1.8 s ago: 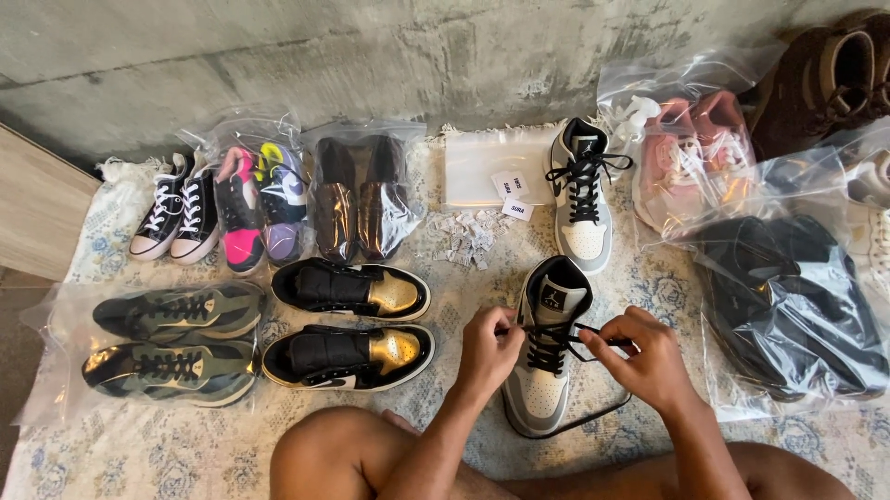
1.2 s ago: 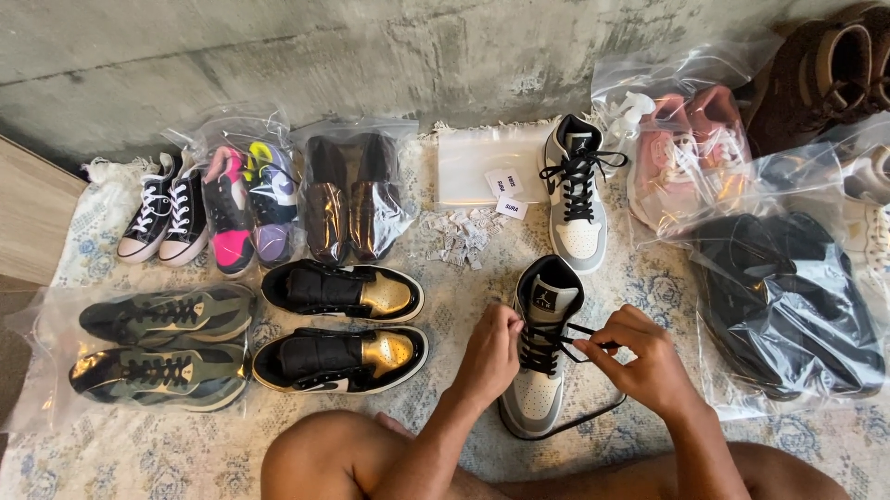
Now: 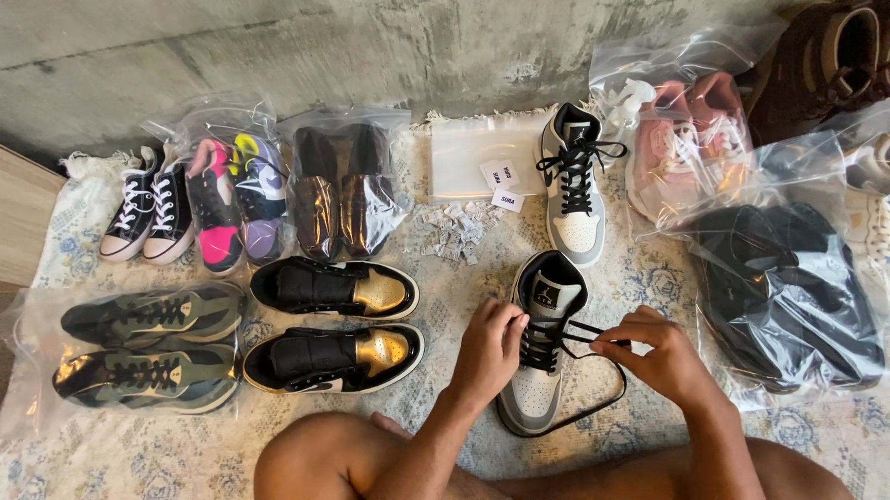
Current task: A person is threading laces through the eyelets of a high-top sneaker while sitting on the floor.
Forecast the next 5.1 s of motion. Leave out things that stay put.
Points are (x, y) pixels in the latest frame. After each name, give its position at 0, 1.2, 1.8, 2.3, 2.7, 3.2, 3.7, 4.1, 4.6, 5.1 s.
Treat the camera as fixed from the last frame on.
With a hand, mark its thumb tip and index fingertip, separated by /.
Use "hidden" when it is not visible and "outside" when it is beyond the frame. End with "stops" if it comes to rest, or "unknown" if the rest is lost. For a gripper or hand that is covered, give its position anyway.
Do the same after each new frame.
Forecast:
left hand: (523, 321)/(522, 323) (523, 330)/(521, 327) (526, 332)/(522, 333) (511, 330)/(506, 329) (526, 335)/(520, 337) (511, 340)/(506, 337) (519, 331)/(513, 334) (512, 337)/(507, 337) (515, 334)/(510, 338) (511, 338)/(511, 326)
right hand: (599, 352)/(596, 343) (581, 351)/(585, 347) (582, 339)/(584, 334) (579, 340)/(584, 336) (565, 353)/(570, 345) (576, 337)/(577, 338) (570, 342)/(573, 341) stops

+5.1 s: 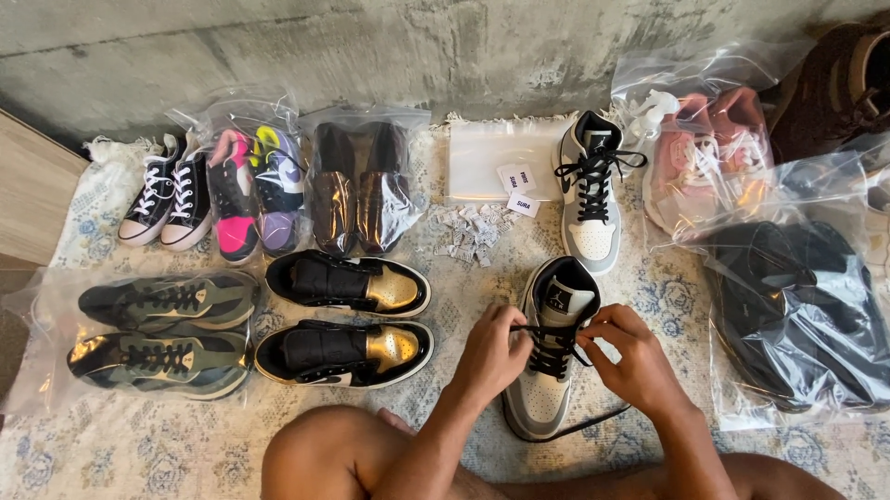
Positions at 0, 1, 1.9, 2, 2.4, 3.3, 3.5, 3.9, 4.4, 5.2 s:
grey and white high-top sneaker: (548, 350) (550, 351) (558, 344) (557, 343) (555, 342) (560, 337) stops
black shoelace: (552, 343) (554, 347) (561, 343) (560, 342) (557, 343) (562, 339) (569, 336) (570, 338) (593, 322) (583, 331)
left hand: (523, 337)/(523, 325) (523, 340)/(520, 340) (531, 329)/(531, 332) (529, 326)/(526, 328) (543, 329)/(540, 330) (540, 337)/(537, 337) (563, 357)/(556, 359) (631, 427)/(627, 422) (580, 379)/(611, 358) (595, 378)/(572, 388)
right hand: (583, 345)/(583, 338) (579, 346)/(580, 341) (575, 339)/(594, 326) (573, 340)/(593, 327) (568, 341)/(603, 306) (574, 337)/(598, 315) (585, 344)/(602, 325) (610, 352)/(596, 359) (818, 318)/(800, 359) (600, 363)/(587, 397)

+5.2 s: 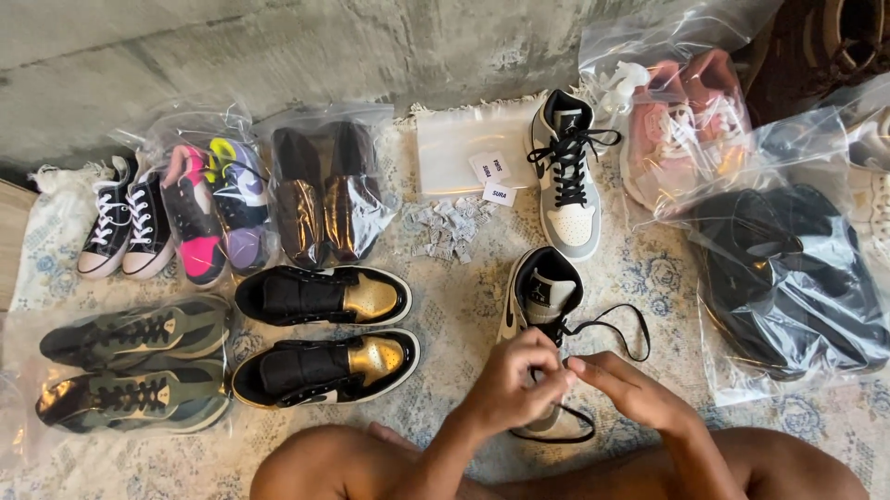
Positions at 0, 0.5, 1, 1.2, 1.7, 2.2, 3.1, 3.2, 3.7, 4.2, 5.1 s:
black shoelace: (559, 332) (540, 345) (537, 347) stops
left hand: (573, 383)/(550, 395) (520, 342)/(518, 336) (522, 348)/(516, 347) (521, 353)/(515, 343) (501, 346)/(494, 351) (490, 345)/(489, 356) (523, 334)/(527, 325) (511, 329)/(516, 317) (462, 302)/(461, 289) (479, 337)/(468, 288) (519, 353)/(511, 349)
right hand: (580, 363)/(571, 397) (553, 351)/(546, 322) (544, 352)/(542, 334) (548, 347)/(545, 330) (552, 351)/(553, 349) (548, 366)/(555, 359) (541, 358)/(541, 361) (544, 358)/(546, 362) (556, 362)/(545, 352) (556, 365)/(548, 358) (546, 366)/(539, 352)

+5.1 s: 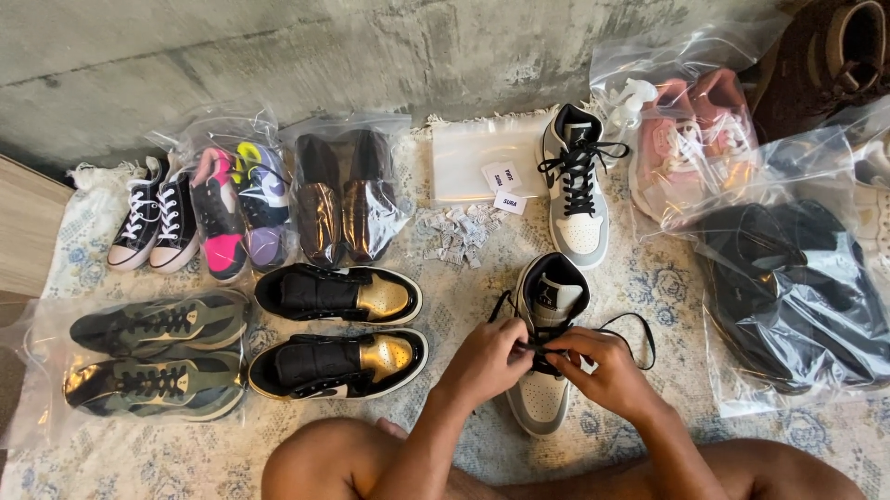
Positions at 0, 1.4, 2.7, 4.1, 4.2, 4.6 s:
black shoelace: (542, 350) (540, 357) (531, 350) (527, 356) stops
left hand: (527, 352)/(519, 347) (527, 344)/(528, 340) (512, 314)/(511, 312) (468, 301)/(460, 297) (455, 293)/(443, 293) (373, 280)/(368, 280)
right hand: (553, 365)/(546, 351) (549, 357)/(550, 326) (536, 324)/(535, 316) (548, 386)/(548, 385) (556, 382)/(557, 381) (568, 380)/(571, 368)

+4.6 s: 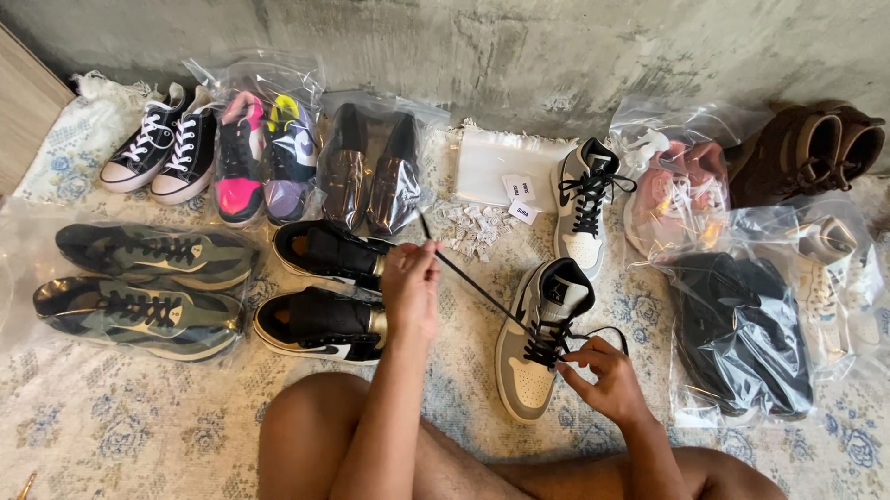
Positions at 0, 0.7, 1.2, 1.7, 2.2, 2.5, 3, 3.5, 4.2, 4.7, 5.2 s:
grey and white high-top sneaker: (540, 340) (538, 338) (539, 339) (539, 339) (551, 337) (555, 335) (558, 333) (555, 332) (549, 338) (547, 341) (543, 342)
black shoelace: (541, 340) (541, 339) (543, 350) (549, 353) (553, 341) (555, 341) (559, 337) (556, 337) (546, 340) stops
left hand: (428, 245)/(419, 245) (393, 234)/(386, 212) (438, 245)/(434, 229) (462, 259)/(466, 245) (529, 304)/(524, 298) (538, 301)/(533, 298) (543, 304)/(541, 302) (548, 306)/(547, 303) (541, 315)/(533, 312) (536, 317)/(531, 314) (531, 317)/(525, 314)
right hand: (562, 370)/(564, 361) (558, 376)/(565, 371) (569, 419)/(571, 417) (567, 414)/(569, 405) (569, 339)/(567, 315) (570, 326)/(557, 308) (571, 323)/(558, 306) (568, 321)/(554, 307) (554, 317)/(551, 319) (572, 326)/(567, 320) (549, 317)/(549, 317)

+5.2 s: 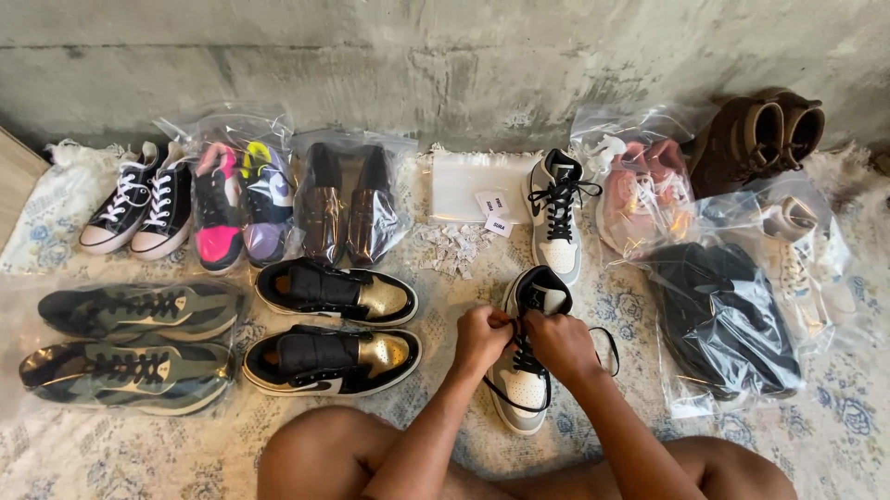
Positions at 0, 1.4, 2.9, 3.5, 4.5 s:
black shoelace: (526, 351) (547, 336) (551, 341) (559, 340) (561, 333)
left hand: (513, 326)/(508, 324) (446, 282)/(466, 273) (536, 327)/(532, 308) (535, 323)/(532, 313) (529, 325)/(529, 323)
right hand: (531, 325)/(532, 324) (589, 340)/(587, 339) (593, 344)/(594, 345) (620, 369)/(617, 367) (698, 366)/(701, 359)

